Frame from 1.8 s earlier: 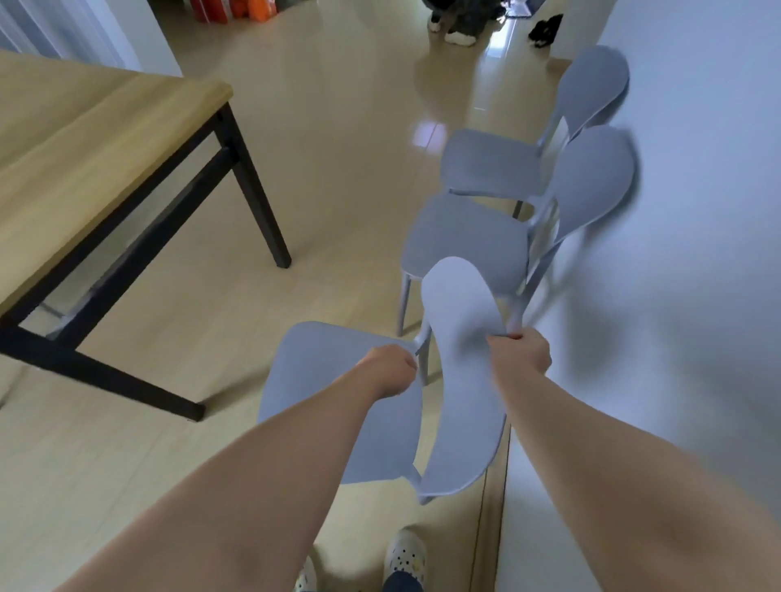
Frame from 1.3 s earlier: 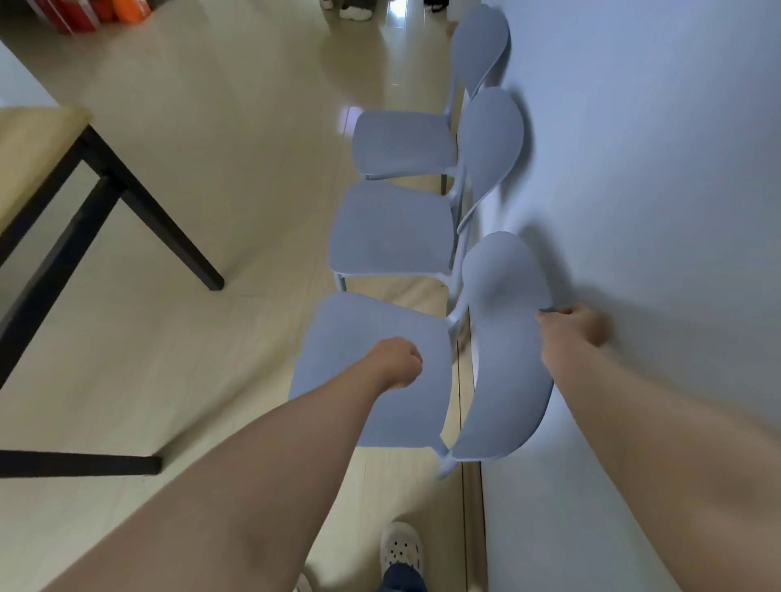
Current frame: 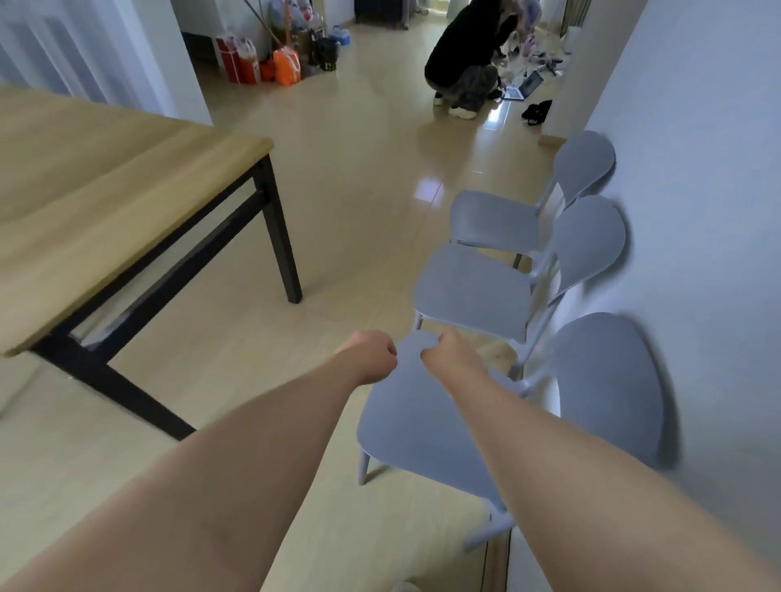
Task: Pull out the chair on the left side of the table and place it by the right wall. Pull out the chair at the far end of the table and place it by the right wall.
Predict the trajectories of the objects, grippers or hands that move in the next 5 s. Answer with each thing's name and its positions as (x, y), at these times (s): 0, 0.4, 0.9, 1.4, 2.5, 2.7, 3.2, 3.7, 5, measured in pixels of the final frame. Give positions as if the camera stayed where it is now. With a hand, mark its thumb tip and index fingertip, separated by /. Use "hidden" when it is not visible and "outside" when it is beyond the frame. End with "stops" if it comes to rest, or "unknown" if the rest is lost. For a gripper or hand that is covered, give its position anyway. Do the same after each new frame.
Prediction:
left hand: (383, 355)/(396, 366) (147, 361)/(172, 354) outside outside outside outside outside outside outside
right hand: (430, 352)/(433, 348) (196, 359)/(215, 347) outside outside outside outside outside outside outside

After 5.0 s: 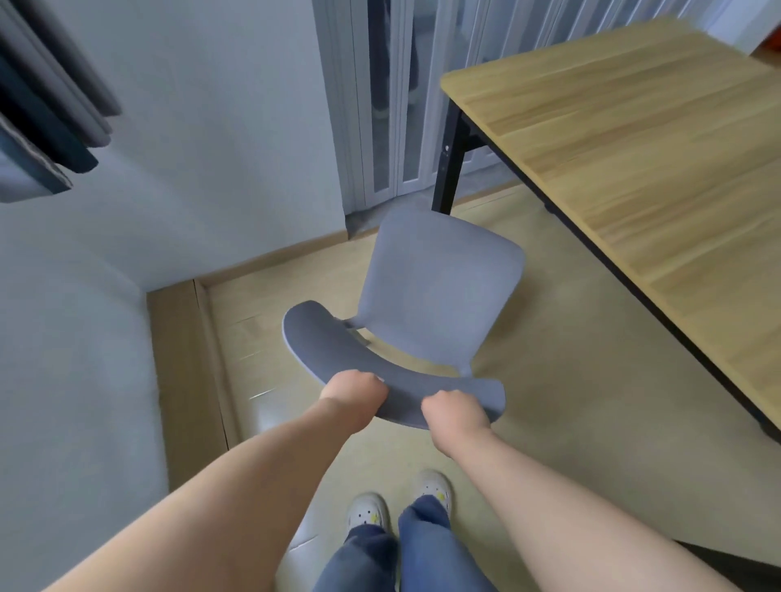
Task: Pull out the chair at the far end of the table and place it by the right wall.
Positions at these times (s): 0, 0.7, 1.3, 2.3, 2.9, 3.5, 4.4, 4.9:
gray plastic chair with white sticker: (427, 299) (426, 372) (466, 461) outside outside outside outside outside
left hand: (355, 393)/(370, 386) outside outside outside unknown
right hand: (453, 414)/(436, 406) (608, 584)/outside outside outside unknown

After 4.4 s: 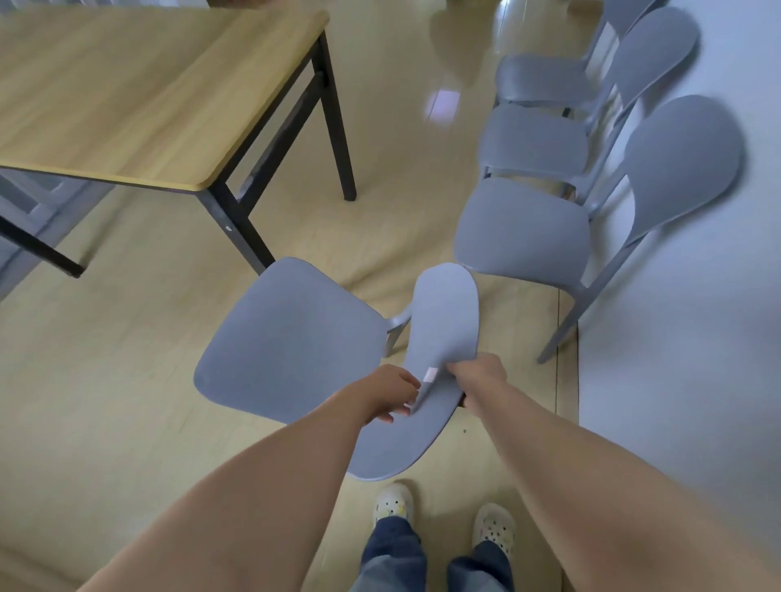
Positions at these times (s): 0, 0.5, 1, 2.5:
gray plastic chair with white sticker: (327, 354) (390, 368) (480, 376) (606, 402)
left hand: (408, 395)/(420, 388) (474, 390)/(483, 392) (589, 392)/(597, 404) (657, 354)/(656, 368)
right hand: (449, 373)/(448, 368) (543, 382)/(544, 380) (666, 407)/(662, 411) outside

